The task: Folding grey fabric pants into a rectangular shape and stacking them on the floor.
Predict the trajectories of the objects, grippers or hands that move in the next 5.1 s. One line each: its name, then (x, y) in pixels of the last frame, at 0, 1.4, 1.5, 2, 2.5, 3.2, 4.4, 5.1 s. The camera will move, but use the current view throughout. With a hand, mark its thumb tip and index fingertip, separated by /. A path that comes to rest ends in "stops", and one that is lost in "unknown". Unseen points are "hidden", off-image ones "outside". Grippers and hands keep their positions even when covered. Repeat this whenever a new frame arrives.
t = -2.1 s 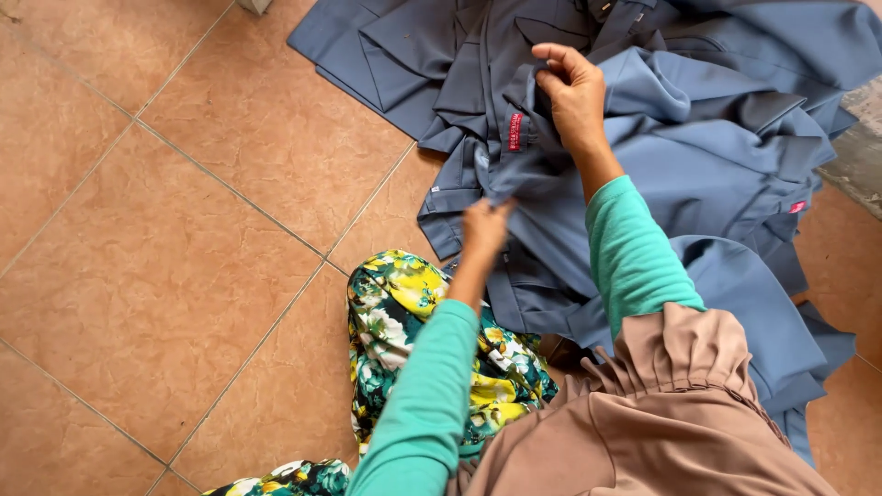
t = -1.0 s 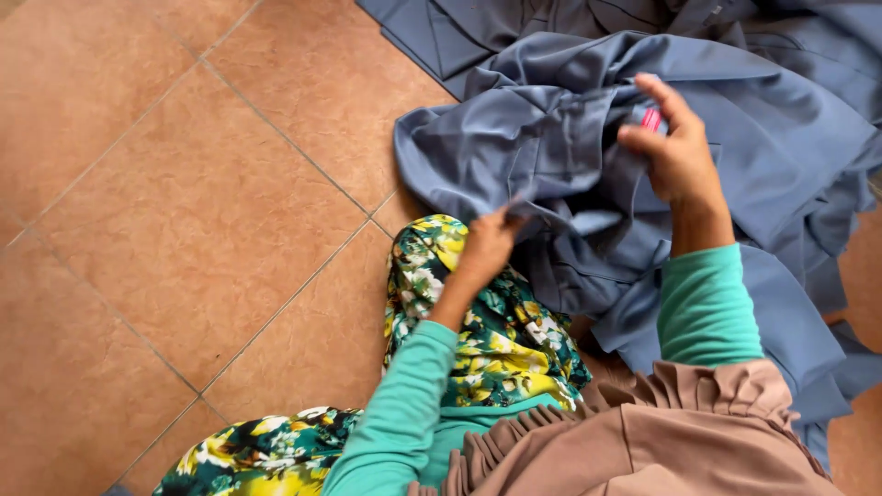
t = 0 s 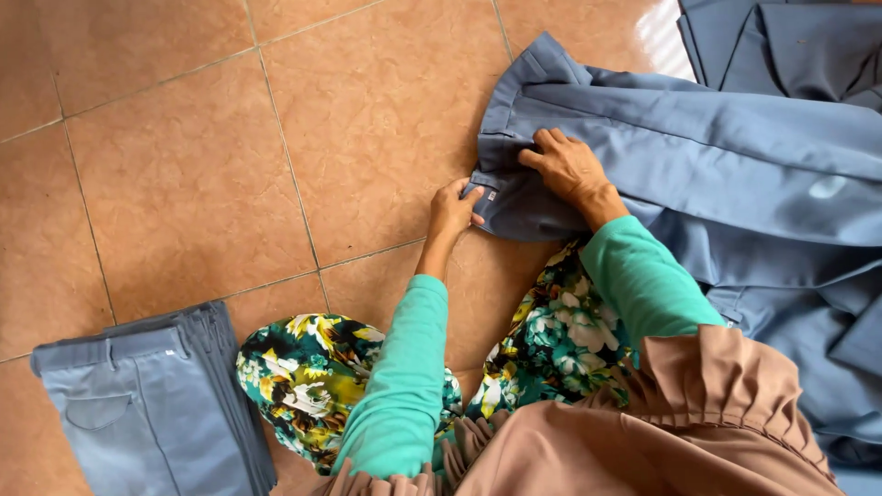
grey fabric pants: (696, 158) (529, 164) (516, 166) (491, 174) (401, 196) (311, 187) (372, 198) (379, 197)
left hand: (482, 187)/(477, 180) (276, 233)/(276, 245) (267, 251)/(267, 270) (370, 207)/(404, 210) (312, 255)/(330, 264) (223, 179)/(257, 189) (400, 254)/(404, 270) (412, 261)/(409, 251)
right hand: (538, 156)/(528, 159) (509, 229)/(512, 232) (493, 233)/(500, 234) (492, 241)/(495, 247) (483, 241)/(488, 250) (532, 203)/(528, 201) (600, 176)/(616, 168) (586, 173)/(593, 175)

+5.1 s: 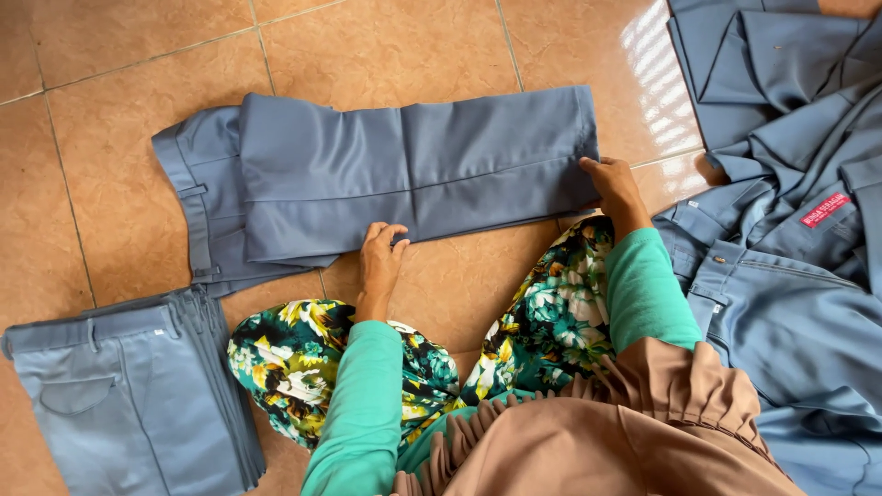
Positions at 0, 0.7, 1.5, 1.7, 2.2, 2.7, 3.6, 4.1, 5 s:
grey fabric pants: (375, 176) (373, 177) (372, 175) (375, 174) (392, 166) (474, 153) (415, 169) (416, 167) (391, 182)
left hand: (406, 242)/(404, 231) (405, 241)/(401, 238) (404, 243)/(400, 222) (411, 223)/(402, 198) (447, 206)/(434, 187) (593, 182)/(590, 156) (426, 204)/(402, 168) (427, 217)/(426, 191) (490, 253)/(485, 239)
right hand: (577, 157)/(583, 161) (584, 161)/(592, 162) (563, 173)/(599, 152) (564, 176)/(591, 160) (590, 144)/(590, 122) (666, 60)/(688, 20) (576, 160)/(596, 144) (584, 131)/(585, 127) (429, 234)/(416, 196)

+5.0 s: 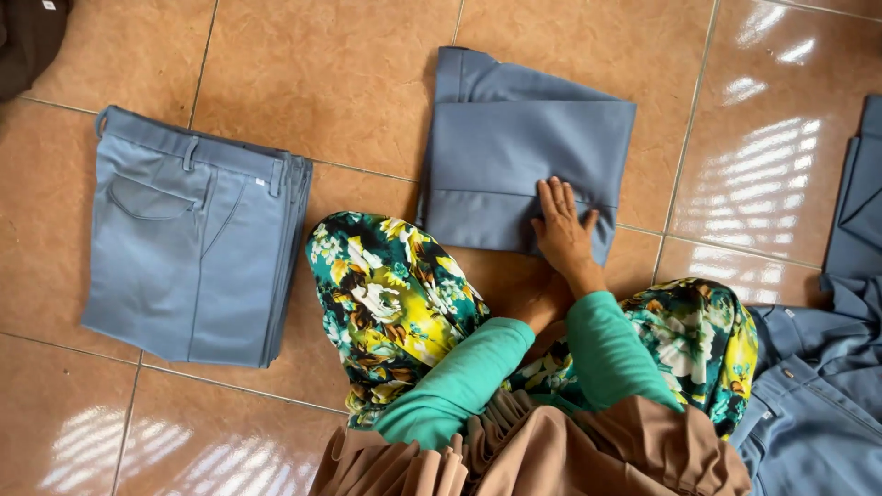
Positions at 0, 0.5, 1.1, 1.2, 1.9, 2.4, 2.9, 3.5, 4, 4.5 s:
grey fabric pants: (526, 158) (582, 164) (572, 170) (575, 169) (516, 190) (558, 150) (561, 157) (537, 184) (239, 128) (170, 260)
left hand: (575, 268)/(577, 253) (511, 198)/(488, 181) (500, 192)/(464, 173) (503, 197)/(469, 186) (477, 195)/(475, 191) (590, 179)/(585, 183) (540, 219)/(509, 227) (505, 216)/(481, 206) (197, 212)/(180, 191) (194, 338)/(152, 344)
right hand: (534, 223)/(542, 183) (603, 231)/(621, 192) (605, 236)/(619, 194) (581, 234)/(615, 194) (529, 272)/(532, 219) (562, 236)/(559, 228) (567, 223)/(559, 223) (636, 145)/(646, 151) outside (273, 216)/(292, 179)

